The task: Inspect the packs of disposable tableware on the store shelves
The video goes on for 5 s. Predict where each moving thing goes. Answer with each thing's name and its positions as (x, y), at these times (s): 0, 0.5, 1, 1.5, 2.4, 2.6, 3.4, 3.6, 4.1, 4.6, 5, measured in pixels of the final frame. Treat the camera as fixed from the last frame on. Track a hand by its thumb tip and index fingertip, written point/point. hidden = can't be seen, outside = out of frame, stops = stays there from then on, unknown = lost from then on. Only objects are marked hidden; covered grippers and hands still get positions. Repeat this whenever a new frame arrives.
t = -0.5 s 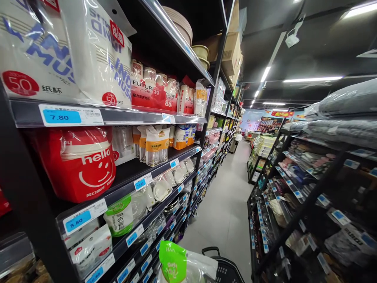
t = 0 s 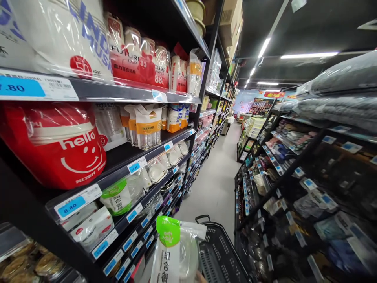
clear disposable tableware pack with green and white label: hidden (175, 267) (175, 261) (173, 271) (173, 268) (186, 274) outside stops

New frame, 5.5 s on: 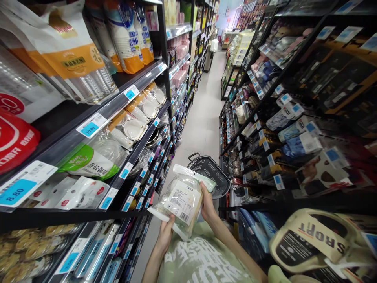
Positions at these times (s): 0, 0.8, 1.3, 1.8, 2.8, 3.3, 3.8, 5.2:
clear disposable tableware pack with green and white label: (182, 201) (182, 201) (180, 200) (179, 200) (188, 196) (189, 196) (177, 203) (176, 202)
left hand: (171, 213)/(169, 204) (171, 213)/(169, 205) (169, 212)/(168, 205) (169, 212)/(169, 204) (175, 219)/(185, 215) (167, 204)/(164, 194) (172, 221)/(168, 210) (177, 227)/(168, 212)

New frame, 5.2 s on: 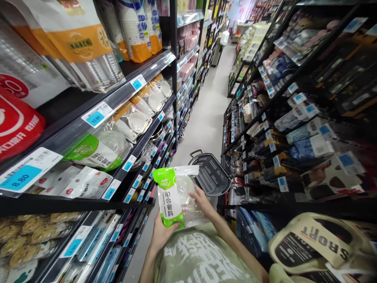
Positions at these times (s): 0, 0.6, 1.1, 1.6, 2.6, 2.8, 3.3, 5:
clear disposable tableware pack with green and white label: (178, 197) (178, 198) (178, 199) (177, 197) (170, 194) (169, 193) (169, 192) (188, 207)
left hand: (178, 221)/(169, 206) (179, 222)/(170, 206) (178, 223)/(170, 206) (177, 221)/(169, 206) (170, 218)/(161, 206) (170, 217)/(162, 205) (169, 215)/(161, 205) (171, 210)/(173, 202)
right hand: (189, 192)/(186, 185) (190, 190)/(186, 185) (190, 191)/(186, 187) (188, 189)/(185, 185) (179, 186)/(178, 182) stops

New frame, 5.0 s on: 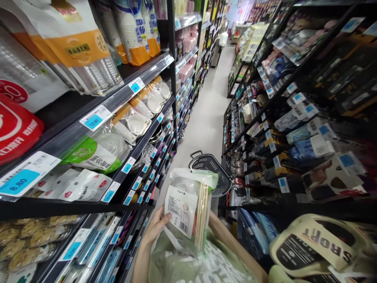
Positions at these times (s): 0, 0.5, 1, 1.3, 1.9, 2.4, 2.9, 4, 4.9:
clear disposable tableware pack with green and white label: (187, 209) (181, 198) (184, 196) (182, 195) (179, 195) (180, 196) (181, 197) (186, 197) (181, 197)
left hand: (170, 212)/(172, 204) (173, 219)/(165, 202) (177, 219)/(166, 197) (175, 217)/(165, 197) (173, 218)/(161, 198) (174, 218)/(161, 196) (175, 219)/(162, 197) (179, 219)/(166, 195) (175, 217)/(162, 196)

